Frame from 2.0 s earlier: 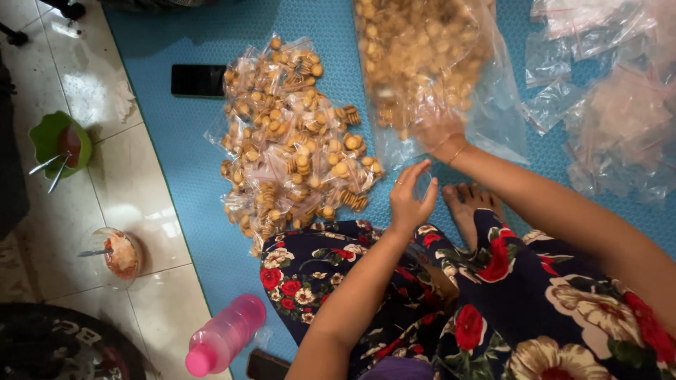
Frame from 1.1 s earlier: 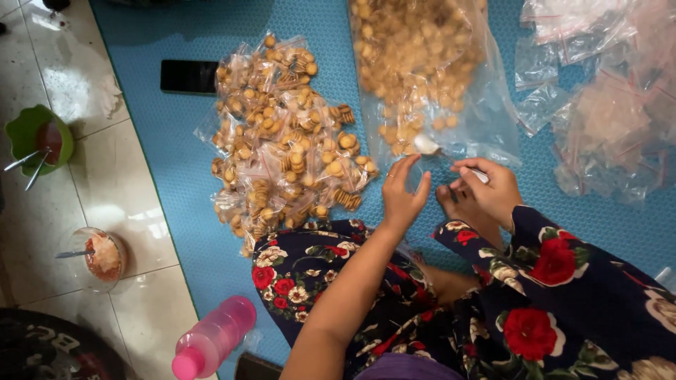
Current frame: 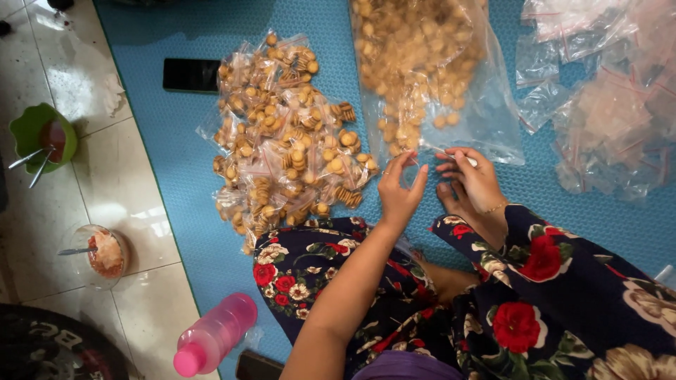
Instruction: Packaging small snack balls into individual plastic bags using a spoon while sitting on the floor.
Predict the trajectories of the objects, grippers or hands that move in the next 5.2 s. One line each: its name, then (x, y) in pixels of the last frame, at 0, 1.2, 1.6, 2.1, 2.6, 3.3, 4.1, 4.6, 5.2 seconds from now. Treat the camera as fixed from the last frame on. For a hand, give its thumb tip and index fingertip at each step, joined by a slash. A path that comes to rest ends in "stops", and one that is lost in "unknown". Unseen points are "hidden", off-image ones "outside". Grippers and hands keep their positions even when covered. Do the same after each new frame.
metal spoon: (444, 152) (467, 155) (454, 154) (472, 150) (443, 159) (423, 151) (466, 152) (459, 167) (465, 154)
right hand: (458, 151)/(446, 151) (496, 147)/(484, 152) (465, 145)/(457, 154) (501, 138)/(490, 149) (463, 151)/(453, 157) (434, 146)/(425, 147) (495, 154)/(481, 154) (476, 164)/(467, 168) (487, 150)/(477, 156)

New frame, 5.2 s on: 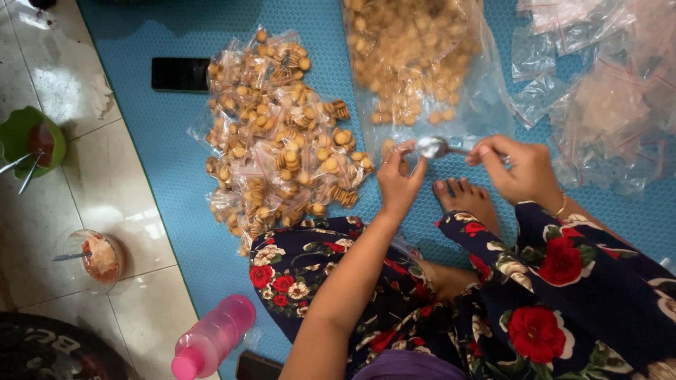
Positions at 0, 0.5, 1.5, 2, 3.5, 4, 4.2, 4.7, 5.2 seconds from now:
metal spoon: (459, 151) (436, 152) (441, 149) (436, 158) (420, 132) stops
small clear zip bag: (409, 163) (418, 170) (409, 168) (402, 161) (425, 174) (424, 173) (432, 168) (376, 177) (216, 137)
left hand: (422, 158)/(414, 146) (431, 165)/(426, 154) (424, 162)/(416, 151) (417, 160)/(402, 155) (419, 163)/(420, 159) (415, 161)/(421, 162) (418, 156)/(427, 157) (369, 172)/(374, 170) (213, 126)/(214, 123)
right hand: (482, 146)/(472, 152) (454, 162)/(442, 156) (459, 156)/(447, 148) (463, 170)/(449, 164) (426, 161)/(425, 156) (430, 163)/(429, 162) (444, 151)/(440, 154) (446, 159)/(440, 168) (547, 110)/(536, 117)

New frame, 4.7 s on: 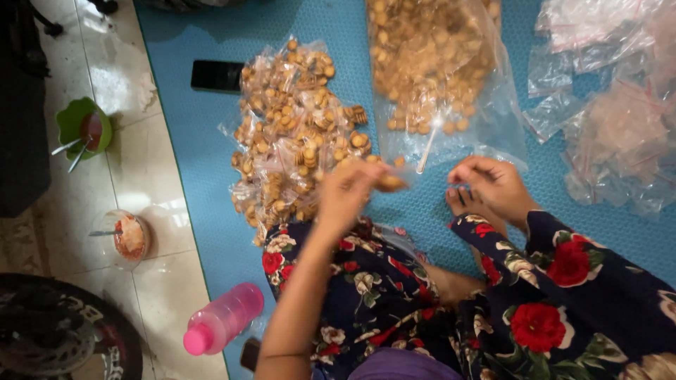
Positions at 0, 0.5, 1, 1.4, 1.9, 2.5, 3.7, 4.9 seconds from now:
small clear zip bag: (389, 180) (244, 136) (253, 117) hidden hidden hidden hidden hidden
small clear zip bag: (550, 115) (550, 115) (550, 115) (551, 112) (481, 152) (433, 181) (423, 189) (406, 186)
left hand: (383, 175)/(387, 173) (243, 125)/(243, 123) (254, 120)/(253, 112) (367, 165)/(368, 154) (430, 194)/(416, 169) (432, 189)/(429, 185) (438, 191)/(429, 181) (430, 180)/(414, 170)
right hand: (459, 169)/(453, 178) (564, 128)/(553, 135) (596, 113)/(595, 110) (535, 127)/(542, 125) (489, 161)/(485, 156) (446, 188)/(444, 181) (443, 177)/(445, 181) (453, 176)/(444, 170)

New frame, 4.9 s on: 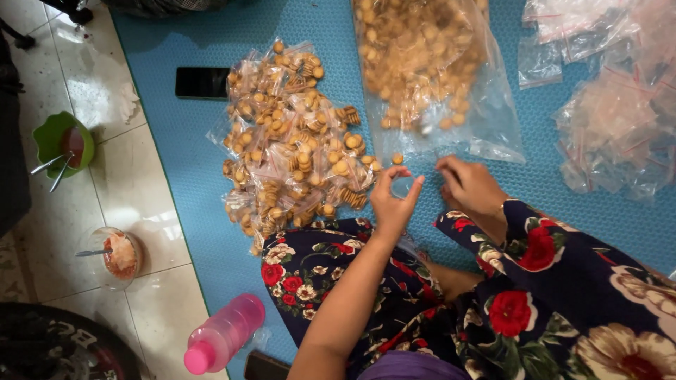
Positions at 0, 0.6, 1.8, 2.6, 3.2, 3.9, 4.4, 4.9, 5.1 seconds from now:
metal spoon: (435, 146) hidden hidden hidden (433, 150) (453, 165) (488, 150) (494, 157) (491, 157)
small clear zip bag: (401, 187) (403, 187) (410, 192) (415, 189) (413, 187) (418, 190) (433, 185) (425, 185) (422, 185)
left hand: (424, 178)/(407, 169) (426, 179)/(409, 170) (430, 186)/(418, 176) (434, 183)/(422, 174) (433, 183)/(420, 172) (437, 185)/(424, 175) (455, 180)/(442, 170) (441, 178)/(428, 170) (441, 178)/(426, 168)
right hand: (446, 173)/(436, 166) (455, 168)/(445, 154) (428, 93)/(439, 73) (456, 134)/(449, 123) (453, 162)/(450, 144) (472, 163)/(467, 155) (503, 167)/(494, 152) (492, 176)/(492, 172) (491, 164)/(482, 167)

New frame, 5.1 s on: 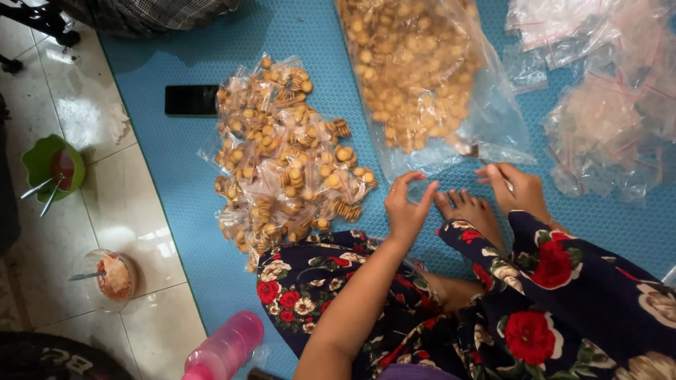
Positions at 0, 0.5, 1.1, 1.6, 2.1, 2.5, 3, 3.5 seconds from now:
metal spoon: (484, 161) (457, 151) (466, 157) (474, 171) (458, 168) (480, 154) (456, 147) (451, 148)
left hand: (436, 183)/(420, 174) (438, 183)/(422, 174) (436, 170)/(420, 165) (432, 178)/(419, 160) (435, 173)/(418, 159) (434, 171)/(420, 163) stops
right hand: (484, 167)/(475, 171) (469, 152)/(459, 147) (484, 155)/(469, 153) (492, 160)/(475, 168) (470, 177)/(460, 172) (501, 143)/(484, 153) (467, 143)/(454, 141) (459, 144)/(448, 142)

